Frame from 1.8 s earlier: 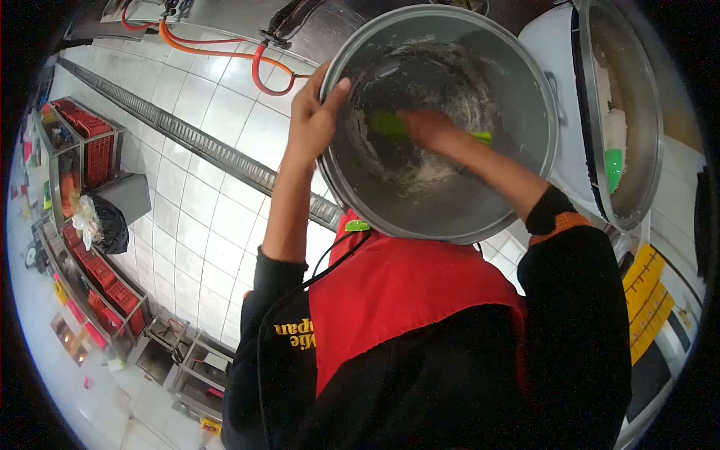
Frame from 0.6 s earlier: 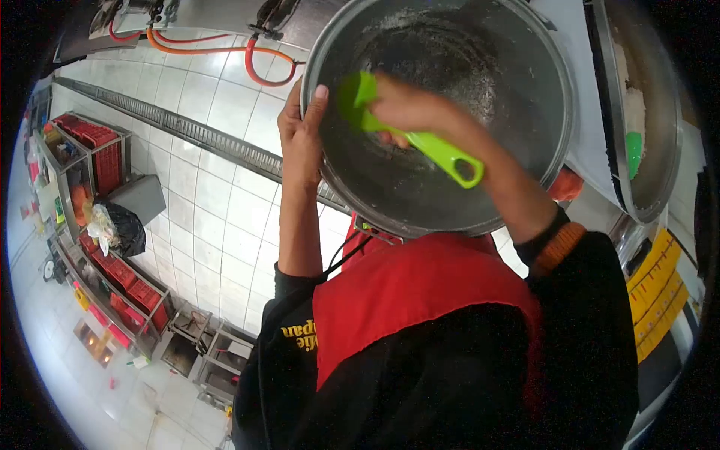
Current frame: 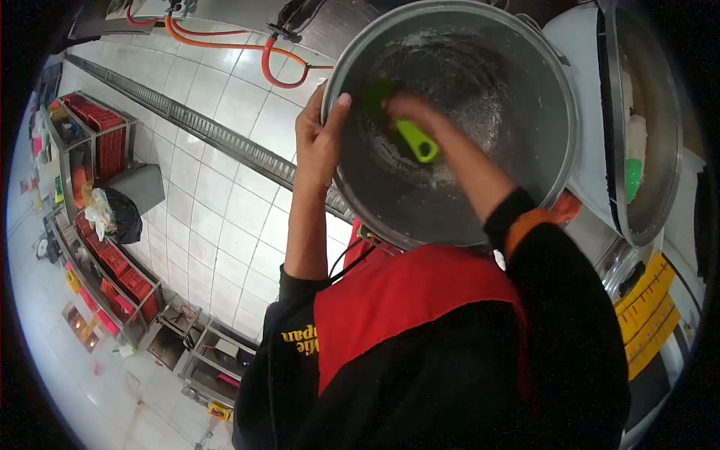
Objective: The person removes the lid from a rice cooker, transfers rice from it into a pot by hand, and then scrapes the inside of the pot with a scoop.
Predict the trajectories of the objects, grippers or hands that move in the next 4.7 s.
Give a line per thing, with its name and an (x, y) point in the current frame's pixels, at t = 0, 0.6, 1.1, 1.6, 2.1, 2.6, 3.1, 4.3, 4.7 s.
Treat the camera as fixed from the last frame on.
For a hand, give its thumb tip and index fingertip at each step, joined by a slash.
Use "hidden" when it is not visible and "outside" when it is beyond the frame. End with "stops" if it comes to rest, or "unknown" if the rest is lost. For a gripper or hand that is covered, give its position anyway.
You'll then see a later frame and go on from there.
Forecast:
large gray metal pot: (450, 124) (455, 118) (450, 105) (442, 125) (445, 119) (439, 117) (438, 127) (450, 127) (452, 123)
lime green rice scoop: (403, 121) (449, 93) (432, 104) (481, 101) (507, 69) (526, 94) (477, 153) (457, 157) (458, 88)
left hand: (349, 90)/(348, 77) (359, 84)/(348, 59) (344, 64)/(331, 38) (340, 21)/outside (344, 84)/(338, 65) (383, 8)/outside (362, 63)/(345, 15) (388, 45)/(389, 2) (389, 43)/outside
right hand: (376, 88)/(375, 80) (420, 57)/(406, 51) (411, 68)/(401, 52) (475, 102)/(456, 74) (487, 78)/(481, 59) (494, 101)/(487, 84) (468, 171)/(464, 166) (430, 167)/(425, 158) (455, 101)/(447, 86)

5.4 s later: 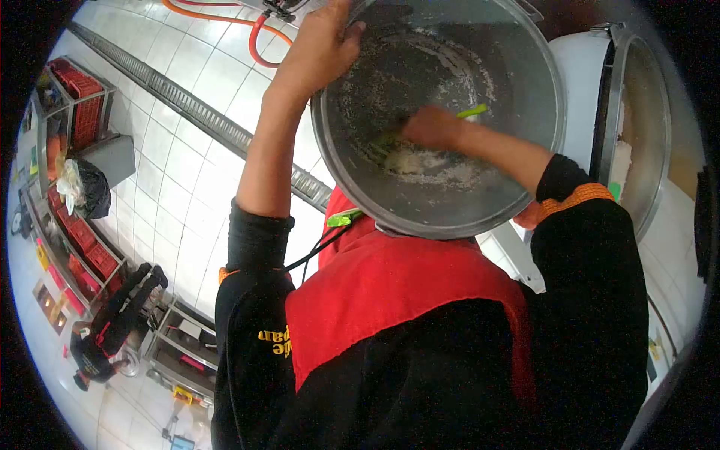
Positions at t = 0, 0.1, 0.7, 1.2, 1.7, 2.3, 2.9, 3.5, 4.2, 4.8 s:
lime green rice scoop: (431, 126) (423, 63) (430, 77) (444, 68) (460, 59) (519, 128) (532, 134) (474, 147) (482, 147) (480, 170)
left hand: (355, 21)/outside (357, 23)/outside (360, 20)/outside (360, 21)/outside (358, 22)/outside (370, 13)/outside (365, 7)/outside (351, 32)/outside (360, 33)/outside (359, 40)/outside
right hand: (418, 129)/(403, 120) (419, 88)/(407, 69) (411, 65)/(410, 52) (429, 73)/(412, 59) (455, 76)/(442, 54) (501, 107)/(498, 95) (501, 158)/(487, 147) (440, 167)/(436, 161) (442, 169)/(435, 159) (443, 176)/(434, 166)

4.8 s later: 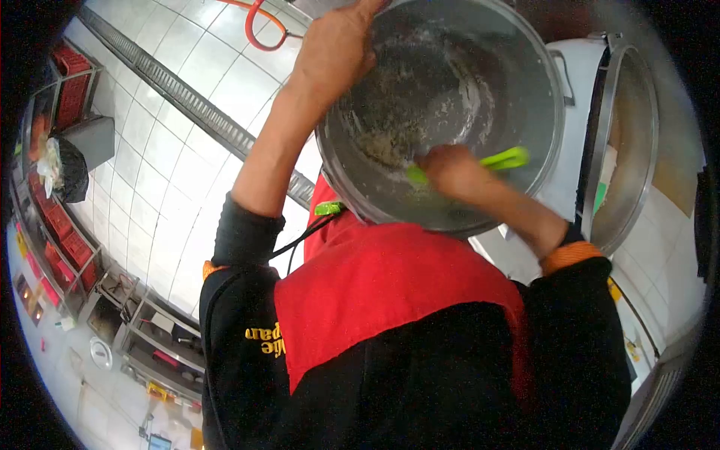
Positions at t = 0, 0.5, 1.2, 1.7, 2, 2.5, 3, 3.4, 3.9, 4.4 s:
lime green rice scoop: (466, 166) (438, 165) (427, 81) (446, 74) (411, 131) (433, 89) (401, 119) (392, 138) (403, 166) (403, 168)
right hand: (429, 171)/(421, 160) (403, 165)/(393, 157) (405, 88)/(390, 69) (425, 83)/(419, 72) (415, 125)/(393, 106) (416, 93)/(408, 78) (399, 126)/(391, 121) (353, 124)/(355, 131) (380, 162)/(391, 170) (391, 165)/(391, 167)

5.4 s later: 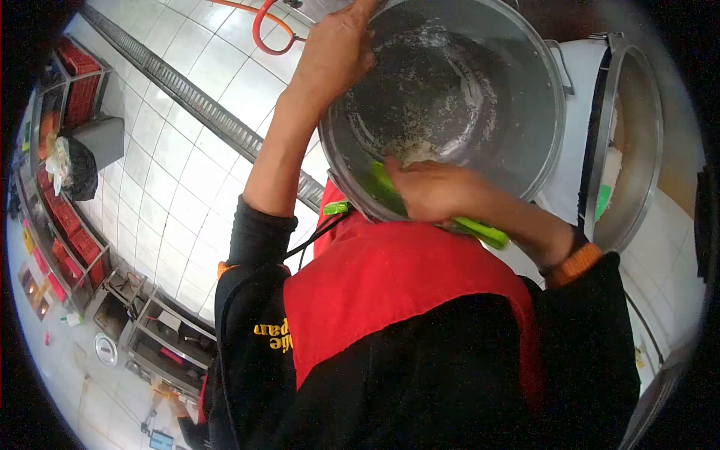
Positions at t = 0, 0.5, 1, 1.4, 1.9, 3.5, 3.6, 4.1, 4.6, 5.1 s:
large gray metal pot: (441, 112) (440, 109) (442, 104) (440, 102) (440, 104) (441, 103) (437, 103) (444, 101) (464, 123) (464, 122)
lime green rice scoop: (436, 207) (440, 172) (432, 165) (435, 160) (428, 153) (492, 101) (470, 139) (447, 97) (462, 63) (447, 109)
left hand: (366, 33)/outside (369, 30)/outside (369, 29)/outside (367, 30)/outside (361, 33)/outside (338, 61)/(330, 26) (338, 50)/(337, 14) (377, 8)/outside (370, 34)/outside (378, 47)/outside
right hand: (418, 192)/(396, 150) (431, 149)/(428, 125) (414, 137)/(409, 116) (415, 124)/(405, 105) (413, 124)/(398, 105) (472, 105)/(466, 90) (462, 130)/(453, 121) (452, 60)/(448, 45) (446, 75)/(450, 60) (442, 96)/(443, 67)

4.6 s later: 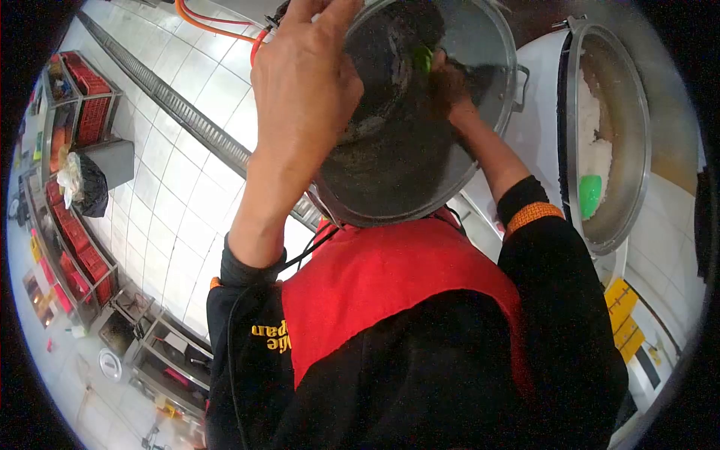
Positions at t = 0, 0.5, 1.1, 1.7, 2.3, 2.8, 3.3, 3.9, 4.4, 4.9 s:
lime green rice scoop: (439, 74) (431, 120) (418, 117) (432, 114) (344, 133) (418, 160) (405, 146) (395, 149) (388, 87) (377, 62)
left hand: (325, 47)/(353, 10) (335, 57)/(354, 8) (322, 55)/(336, 8) (307, 50)/(315, 11) (307, 49)/(314, 15) (307, 48)/(311, 14) (303, 54)/(307, 21) (319, 46)/(314, 19) (321, 43)/(317, 17) (331, 42)/(328, 16)
right hand: (424, 87)/(428, 73) (425, 108)/(424, 80) (417, 102)/(412, 81) (416, 95)/(417, 77) (329, 129)/(316, 114) (398, 157)/(393, 149) (380, 149)/(373, 140) (379, 143)/(372, 129) (392, 96)/(383, 72) (370, 64)/(357, 58)

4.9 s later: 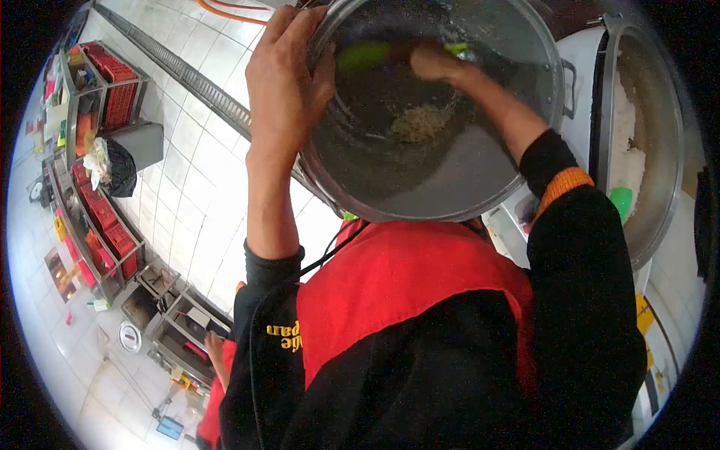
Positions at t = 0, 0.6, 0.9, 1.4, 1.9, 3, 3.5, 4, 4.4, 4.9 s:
lime green rice scoop: (403, 53) (423, 54) (433, 35) (381, 61) (393, 104) (415, 143) (416, 170) (436, 144) (460, 96) (452, 119)
left hand: (339, 39)/(333, 12) (325, 41)/(322, 13) (321, 42)/(319, 9) (326, 29)/(317, 13) (310, 16)/(317, 7) (350, 30)/(334, 1) (356, 39)/(343, 7) (359, 31)/outside (351, 34)/(354, 3) (349, 37)/(355, 4)
right hand: (396, 55)/(382, 48) (424, 74)/(425, 66) (423, 45)/(423, 42) (370, 50)/(365, 52) (362, 94)/(355, 101) (388, 139)/(384, 120) (405, 165)/(399, 152) (425, 147)/(410, 122) (454, 85)/(453, 69) (454, 124)/(446, 104)

